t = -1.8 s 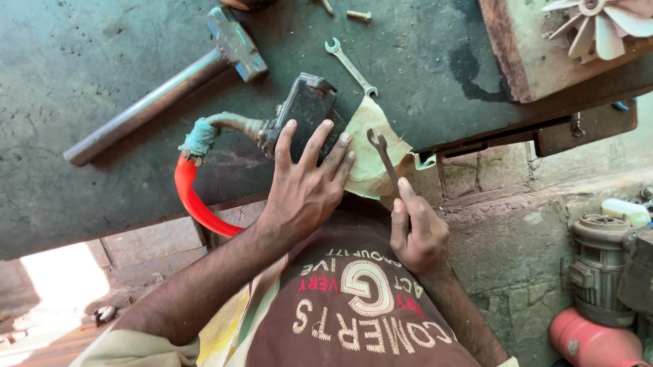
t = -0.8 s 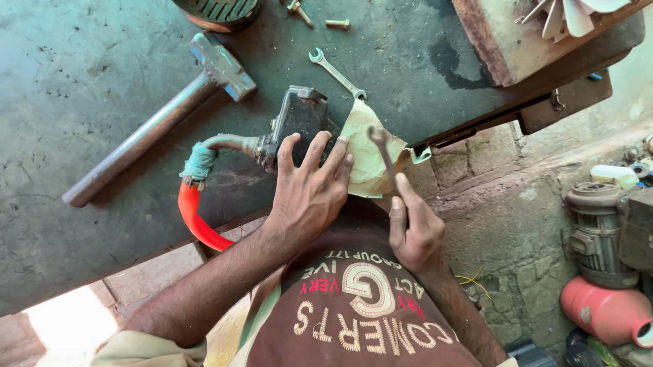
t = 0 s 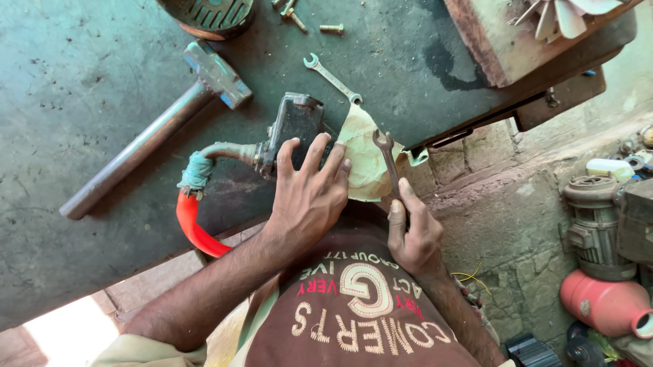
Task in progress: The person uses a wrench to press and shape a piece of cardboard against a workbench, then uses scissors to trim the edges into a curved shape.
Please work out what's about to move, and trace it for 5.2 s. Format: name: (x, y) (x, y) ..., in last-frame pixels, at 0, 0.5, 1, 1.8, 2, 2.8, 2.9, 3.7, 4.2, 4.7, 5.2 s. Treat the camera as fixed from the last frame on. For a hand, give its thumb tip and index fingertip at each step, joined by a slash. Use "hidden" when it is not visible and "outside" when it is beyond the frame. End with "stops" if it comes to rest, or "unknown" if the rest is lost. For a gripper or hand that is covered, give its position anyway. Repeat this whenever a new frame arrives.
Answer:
dark open-ended wrench: (393, 170) (392, 169) (384, 169) (386, 170) (378, 172) (406, 178) (409, 178) (419, 179) (416, 171) (408, 164) (418, 160)
pale piece of thin cardboard: (366, 155) (363, 152) (359, 152) (354, 152) (352, 153) (357, 147) stops
left hand: (340, 180)/(341, 161) (336, 179)/(338, 159) (333, 177)/(334, 157) (329, 181)/(331, 157) (330, 179)/(331, 157) (342, 185)/(334, 180) (346, 185)/(339, 182) (352, 178)/(344, 180) stops
right hand: (392, 201)/(400, 180) (391, 200)/(400, 179) (384, 199)/(394, 177) (383, 200)/(394, 178) (383, 200)/(392, 176) (423, 195)/(421, 182) (425, 195)/(422, 181) (434, 190)/(428, 175) (438, 182)/(431, 165) (431, 176)/(422, 160) (435, 173)/(427, 154)

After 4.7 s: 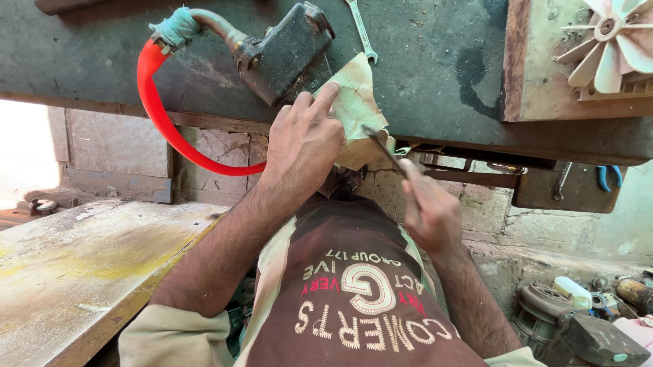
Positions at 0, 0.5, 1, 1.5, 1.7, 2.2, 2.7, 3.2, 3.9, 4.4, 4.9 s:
dark open-ended wrench: (393, 158) (404, 157) (421, 142) (418, 125) (423, 118) (417, 109) (416, 99) (415, 90) (415, 64) (421, 57) (384, 96)
pale piece of thin cardboard: (353, 110) (354, 110) (353, 110) (353, 111) (352, 112) (354, 111) (353, 113) (352, 108) (348, 98) (348, 99) (336, 98)
left hand: (327, 133)/(321, 135) (328, 134)/(322, 136) (326, 133)/(330, 114) (327, 140)/(348, 91) (328, 138)/(348, 91) (327, 140)/(350, 89) (327, 140)/(348, 90) (329, 138)/(346, 90) (328, 133)/(345, 82) (329, 131)/(343, 89) (326, 153)/(343, 115)
right hand: (407, 182)/(407, 162) (413, 178)/(414, 156) (432, 164)/(430, 153) (447, 131)/(440, 124) (448, 129)/(439, 120) (450, 116)/(439, 108) (449, 99)/(436, 93) (448, 87)/(434, 80) (447, 63)/(426, 56) (439, 83)/(436, 71) (380, 132)/(384, 106)

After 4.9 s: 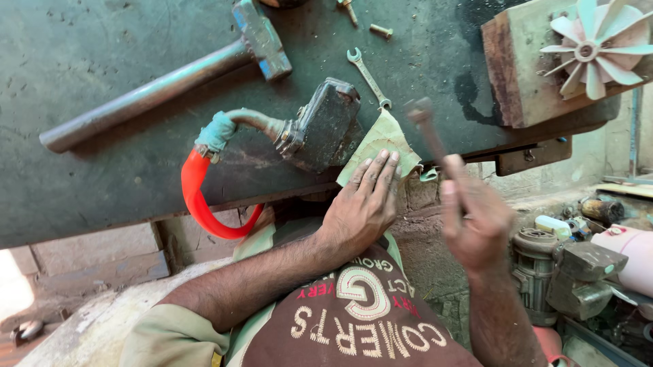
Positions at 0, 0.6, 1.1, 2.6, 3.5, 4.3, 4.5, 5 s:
dark open-ended wrench: (438, 151) (409, 158) (408, 156) (407, 154) (422, 126) (424, 121) (422, 136) (393, 132)
pale piece of thin cardboard: (382, 153) (381, 152) (380, 156) (384, 150) (383, 142) (389, 136) (390, 142) (377, 135)
left hand: (386, 201)/(392, 166) (393, 206)/(399, 170) (397, 202)/(400, 167) (405, 196)/(405, 163) (406, 172)/(410, 146) (414, 169)/(413, 145) (417, 167)/(415, 143) (421, 152)/(403, 134)
right hand: (441, 180)/(441, 159) (431, 186)/(431, 159) (429, 184)/(430, 158) (430, 174)/(427, 147) (441, 149)/(432, 127) (447, 142)/(438, 119) (446, 143)/(436, 127) (429, 134)/(409, 126)

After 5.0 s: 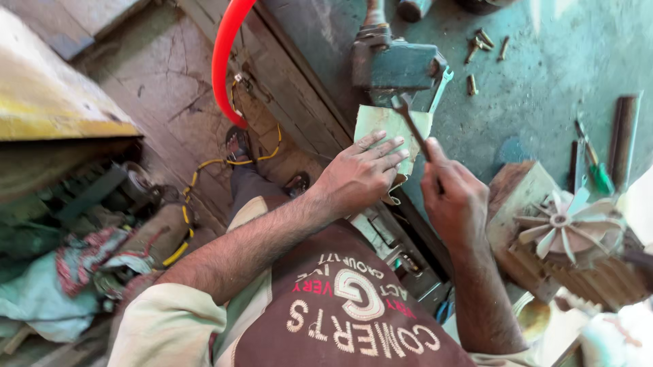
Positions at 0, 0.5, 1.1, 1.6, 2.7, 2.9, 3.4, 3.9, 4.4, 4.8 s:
dark open-ended wrench: (417, 136) (417, 131) (424, 112) (417, 113) (410, 126) (411, 120) (411, 120) (410, 116) (418, 112) (416, 116)
pale piece of thin cardboard: (391, 140) (394, 134) (396, 123) (397, 121) (397, 121) stops
left hand: (400, 181)/(402, 159) (407, 175)/(404, 156) (410, 167)/(407, 149) (410, 165)/(410, 146) (410, 165)/(409, 143) stops
right hand: (430, 165)/(434, 140) (433, 159)/(432, 132) (438, 140)/(431, 111) (436, 138)/(425, 111) (436, 146)/(423, 122) (432, 145)/(419, 122) (436, 141)/(419, 119) (436, 135)/(419, 116) (438, 132)/(427, 108) (439, 138)/(427, 113)

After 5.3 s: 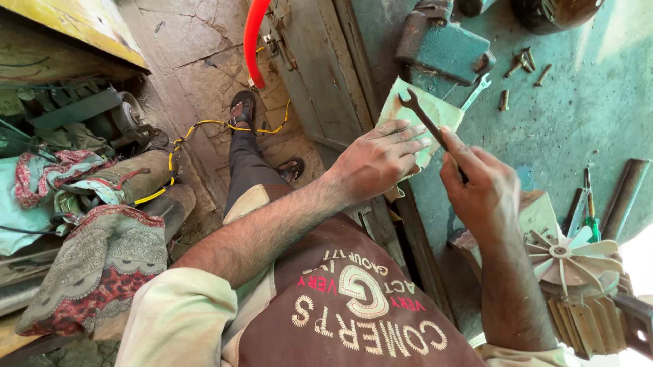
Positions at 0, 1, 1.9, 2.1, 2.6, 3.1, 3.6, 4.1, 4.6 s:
dark open-ended wrench: (434, 131) (476, 130) (422, 217) (384, 201) (352, 156) (361, 137) (372, 117) (363, 127) (353, 123)
pale piece of thin cardboard: (416, 121) (419, 123) (405, 134) (407, 139) (406, 125) (408, 121) (407, 111) stops
left hand: (416, 169)/(421, 149) (414, 167)/(418, 150) (413, 118)/(419, 123) (413, 118)/(423, 133) (415, 98)/(427, 128) (425, 111)/(419, 110) (423, 94)/(422, 102) stops
right hand: (450, 159)/(450, 130) (477, 158)/(492, 132) (403, 232)/(417, 222) (362, 212)/(379, 208) (329, 164)/(350, 168) (332, 137)/(367, 145) (337, 121)/(376, 126) (333, 128)/(366, 136) (327, 128)/(358, 137)

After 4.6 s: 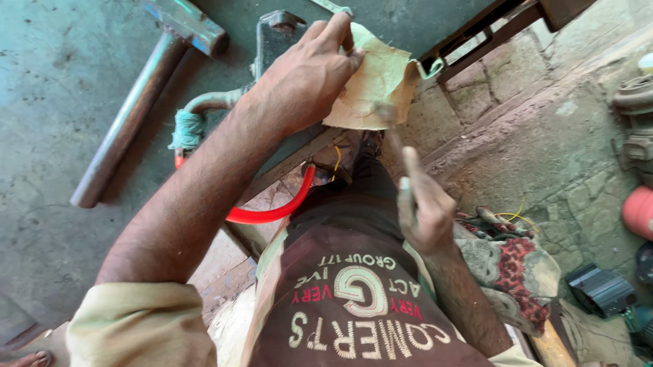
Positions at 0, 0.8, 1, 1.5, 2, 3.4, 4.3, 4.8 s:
dark open-ended wrench: (397, 147) (409, 144) (397, 142) (398, 142) (399, 141) (417, 136) (437, 122) (444, 114)
pale piece of thin cardboard: (372, 80) (374, 77) (372, 78) (373, 76) (375, 75) (374, 75) (380, 67) (385, 58)
left hand: (351, 64)/(355, 51) (347, 68)/(361, 45) (350, 65)/(362, 46) (349, 66)/(362, 46) (342, 70)/(364, 46) (342, 69)/(359, 46) (359, 99)/(365, 36) (359, 93)/(367, 32)
right hand: (406, 175)/(413, 144) (412, 175)/(421, 144) (407, 176)/(418, 143) (404, 177)/(416, 146) (410, 175)/(420, 145) (421, 164)/(431, 134) (440, 146)/(449, 115) (446, 136)/(451, 106)

